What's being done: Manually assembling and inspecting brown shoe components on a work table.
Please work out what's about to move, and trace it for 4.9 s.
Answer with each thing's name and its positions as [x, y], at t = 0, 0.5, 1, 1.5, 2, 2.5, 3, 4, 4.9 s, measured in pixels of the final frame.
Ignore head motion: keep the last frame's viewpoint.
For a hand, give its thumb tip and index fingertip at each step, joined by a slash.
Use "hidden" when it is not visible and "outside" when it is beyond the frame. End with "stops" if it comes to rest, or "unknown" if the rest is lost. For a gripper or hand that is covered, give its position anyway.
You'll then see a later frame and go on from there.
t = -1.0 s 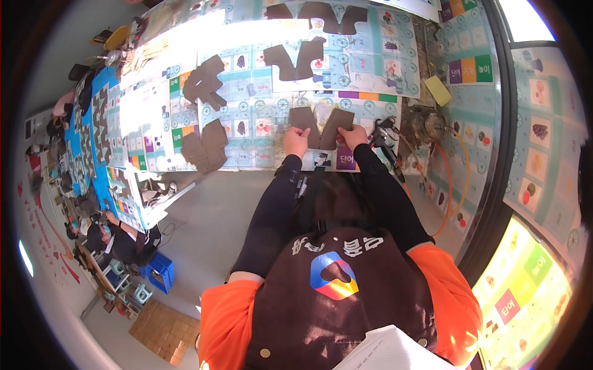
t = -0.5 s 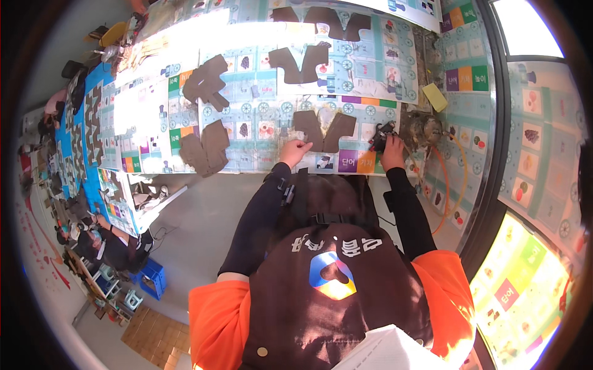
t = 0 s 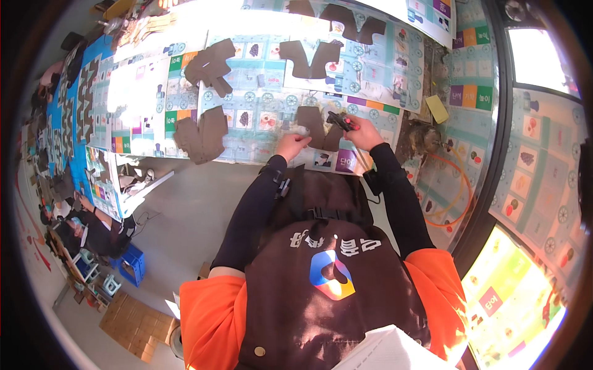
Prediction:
brown V-shaped shoe upper piece: [323, 135] [324, 136] [324, 137] [323, 136] [323, 137] [323, 136] [322, 137] [360, 72] [345, 73]
black and red glue spray gun: [342, 122] [337, 121] [338, 121] [341, 135] [341, 147] [347, 142] [359, 129] [379, 149] [378, 151]
left hand: [310, 139]/[305, 144] [310, 141]/[307, 144] [310, 141]/[306, 144] [309, 141]/[305, 145] [309, 141]/[305, 144] [309, 140]/[306, 143] [307, 141]/[304, 145] [358, 83]/[353, 90] [215, 130]/[204, 137]
right hand: [350, 133]/[346, 123] [342, 129]/[343, 122] [345, 130]/[345, 123] [347, 140]/[345, 135] [347, 155]/[344, 147] [351, 149]/[349, 140] [361, 140]/[362, 130] [376, 166]/[385, 151] [373, 159]/[386, 150]

